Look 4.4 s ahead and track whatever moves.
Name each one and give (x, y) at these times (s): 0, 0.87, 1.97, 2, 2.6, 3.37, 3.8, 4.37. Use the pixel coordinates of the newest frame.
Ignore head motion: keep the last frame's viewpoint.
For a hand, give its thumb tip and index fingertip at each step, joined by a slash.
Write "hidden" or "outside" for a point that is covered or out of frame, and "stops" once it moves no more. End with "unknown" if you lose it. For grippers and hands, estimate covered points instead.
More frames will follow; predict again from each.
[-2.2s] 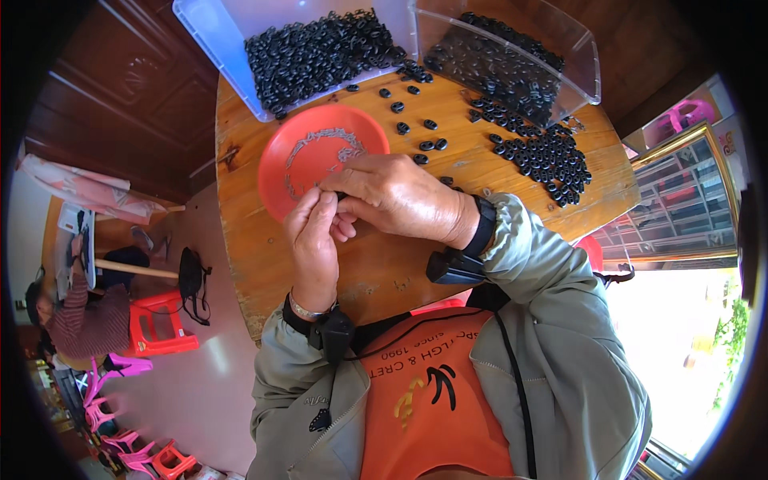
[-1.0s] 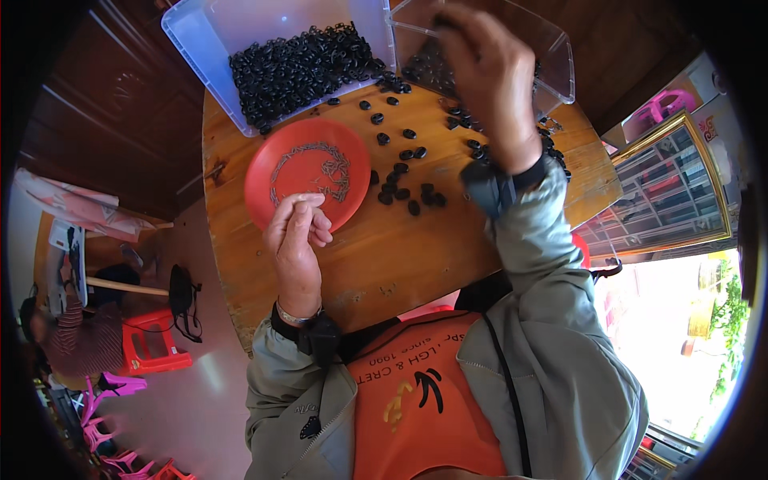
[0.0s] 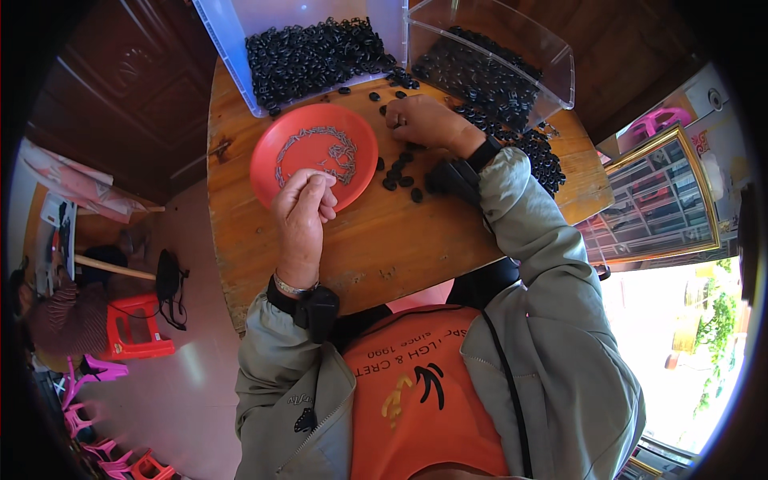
black oval buckle base: (376, 144) (345, 179) (339, 181) (339, 181) (342, 180) (339, 185) (331, 179) (333, 184)
left hand: (317, 176)/(333, 183) (342, 184)/(339, 189) (333, 184)/(336, 189) (333, 183)/(336, 188) (336, 185)/(337, 185) (326, 183)/(343, 192) stops
right hand: (395, 131)/(392, 125) (353, 178)/(345, 171) (349, 182)/(341, 177) (348, 182)/(340, 178) (348, 176)/(340, 180) (350, 188)/(341, 181) (345, 189)/(332, 178) (349, 189)/(338, 176)

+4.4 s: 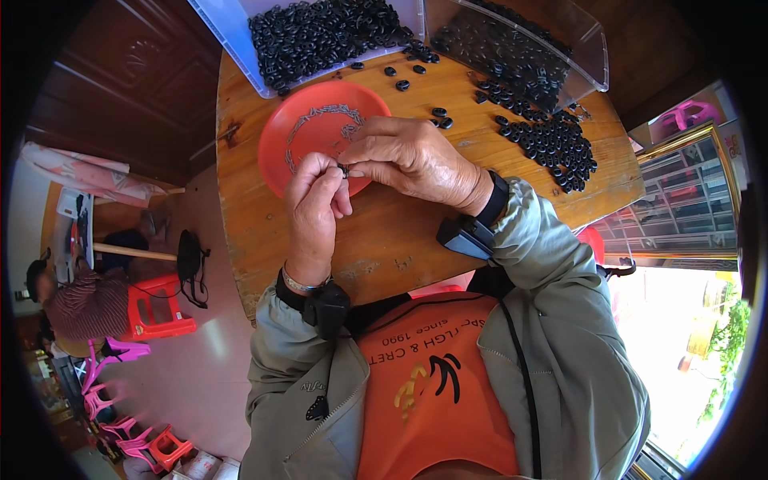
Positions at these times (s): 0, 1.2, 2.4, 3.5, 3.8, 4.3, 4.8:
black oval buckle base: (343, 169) (331, 165) (350, 168) (327, 159) (331, 163) stops
left hand: (333, 168)/(340, 179) (326, 163)/(337, 166) (344, 168)/(352, 174) (318, 162)/(328, 167) (325, 166)/(335, 171) stops
right hand: (362, 174)/(350, 159) (462, 139)/(462, 129) (465, 162)/(454, 151) (459, 106)/(454, 98) (452, 85)/(444, 73) (424, 70)/(411, 62) (438, 57)/(432, 50)

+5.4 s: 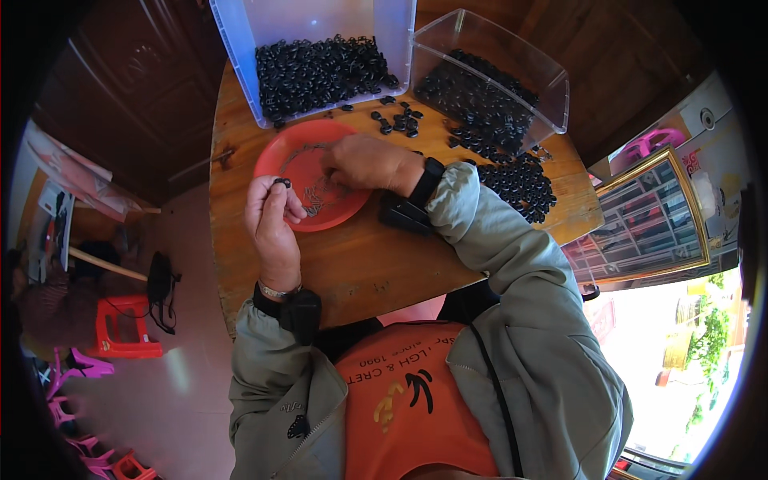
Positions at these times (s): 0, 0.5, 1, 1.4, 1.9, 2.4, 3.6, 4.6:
black oval buckle base: (283, 182) (291, 182) (301, 185) (309, 185) (299, 183) (303, 184) (308, 185) (302, 183)
small metal spring pin: hidden hidden (323, 160) (310, 178) (309, 176) (307, 181) (310, 182) (313, 148)
left hand: (275, 184)/(285, 184) (284, 184)/(294, 188) (296, 186)/(305, 192) (303, 185)/(312, 188) (294, 184)/(304, 186) stops
right hand: (338, 184)/(335, 173) (332, 168)/(324, 162) (331, 162)/(319, 156) (316, 181)/(305, 177) (316, 174)/(308, 170) (314, 181)/(305, 178) (317, 182)/(319, 175) (316, 160)/(321, 164)

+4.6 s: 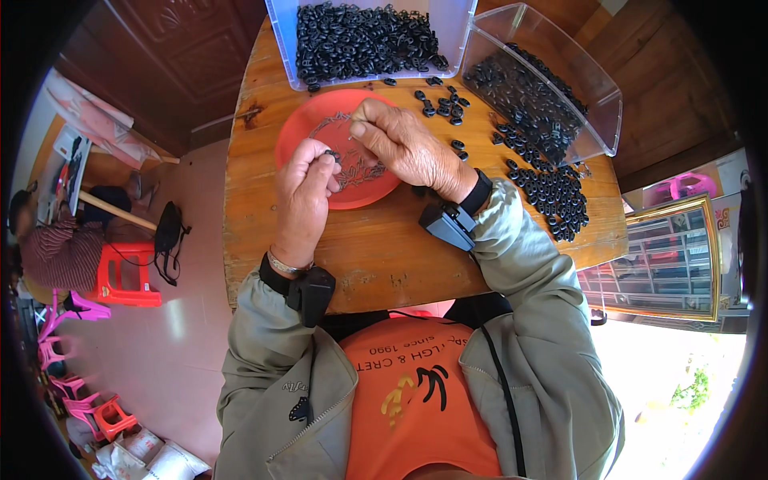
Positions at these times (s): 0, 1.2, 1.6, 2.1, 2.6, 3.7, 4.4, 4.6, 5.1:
black oval buckle base: (332, 155) (336, 162) (334, 159) (339, 161) (362, 172) stops
black oval buckle ring: (456, 121) (456, 121) (456, 121) (432, 127) (405, 136) (371, 157) (364, 162) stops
left hand: (329, 155)/(334, 161) (337, 165)/(335, 170) (330, 161)/(334, 165) (334, 162)/(340, 168) (357, 173)/(361, 176) (358, 172)/(354, 183) (355, 171)/(352, 183) stops
right hand: (352, 133)/(356, 137) (344, 159)/(349, 155) (454, 114)/(454, 107) (458, 140)/(457, 136) (411, 135)/(401, 130) (383, 157)/(376, 152) (375, 170)/(366, 160) (371, 173)/(364, 159) (368, 180)/(362, 161)

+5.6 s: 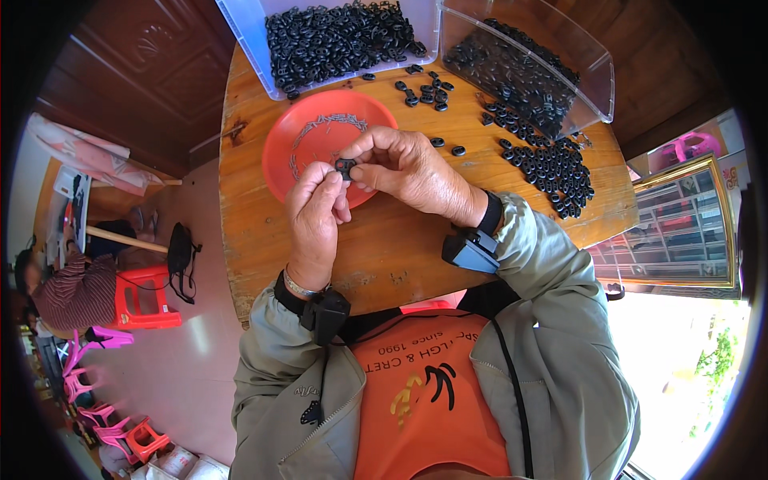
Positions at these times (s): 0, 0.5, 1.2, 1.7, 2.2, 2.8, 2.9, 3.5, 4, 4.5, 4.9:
black oval buckle base: hidden (489, 119) (489, 119) (489, 119) (489, 119) (485, 119) (484, 119) (443, 129) (388, 147) (357, 178) (325, 165)
left hand: (334, 172)/(342, 187) (337, 173)/(341, 190) (341, 175)/(345, 191) (337, 173)/(345, 192) (346, 172)/(354, 183) (346, 178)/(352, 190) (349, 180)/(353, 192) (353, 178)/(357, 190) (353, 175)/(356, 184) (344, 170)/(360, 183) (313, 163)/(322, 166)
right hand: (356, 174)/(345, 163) (354, 185)/(347, 167) (361, 190)/(344, 166) (356, 192)/(338, 170) (502, 43)/(496, 25) (492, 113)/(488, 112) (491, 116)/(488, 115) (468, 118)/(471, 117) (400, 147)/(384, 139) (367, 177)/(356, 170) (345, 168)/(336, 158)

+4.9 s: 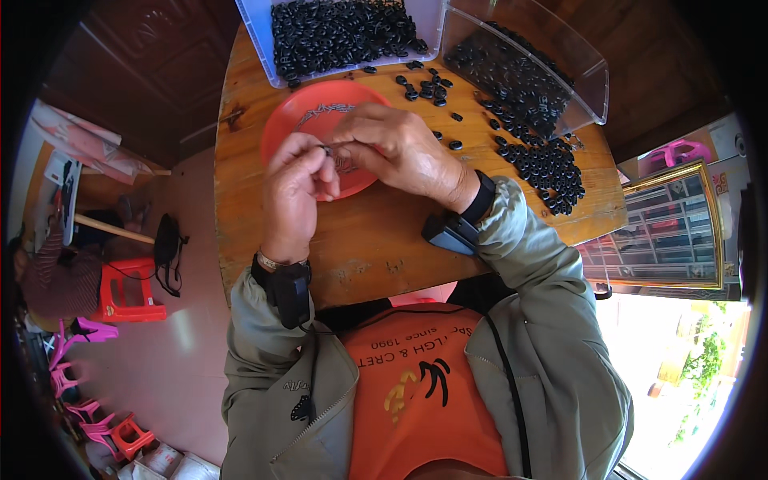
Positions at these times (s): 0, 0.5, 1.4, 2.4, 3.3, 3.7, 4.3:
black oval buckle base: (328, 150) (307, 147) (266, 141) hidden (342, 158) stops
small metal spring pin: hidden hidden hidden (337, 117) (346, 151) (347, 157) (341, 158)
left hand: (315, 148)/(324, 152) (299, 144)/(308, 154) (258, 139)/(272, 152) (324, 153)/(325, 165) (336, 161)/(333, 164) (340, 165)/(333, 166) (341, 162)/(337, 171)
right hand: (347, 155)/(338, 144) (316, 152)/(312, 145) (325, 138)/(328, 136) (341, 121)/(334, 115) (349, 141)/(346, 148) (348, 149)/(347, 156) (346, 154)/(349, 156)

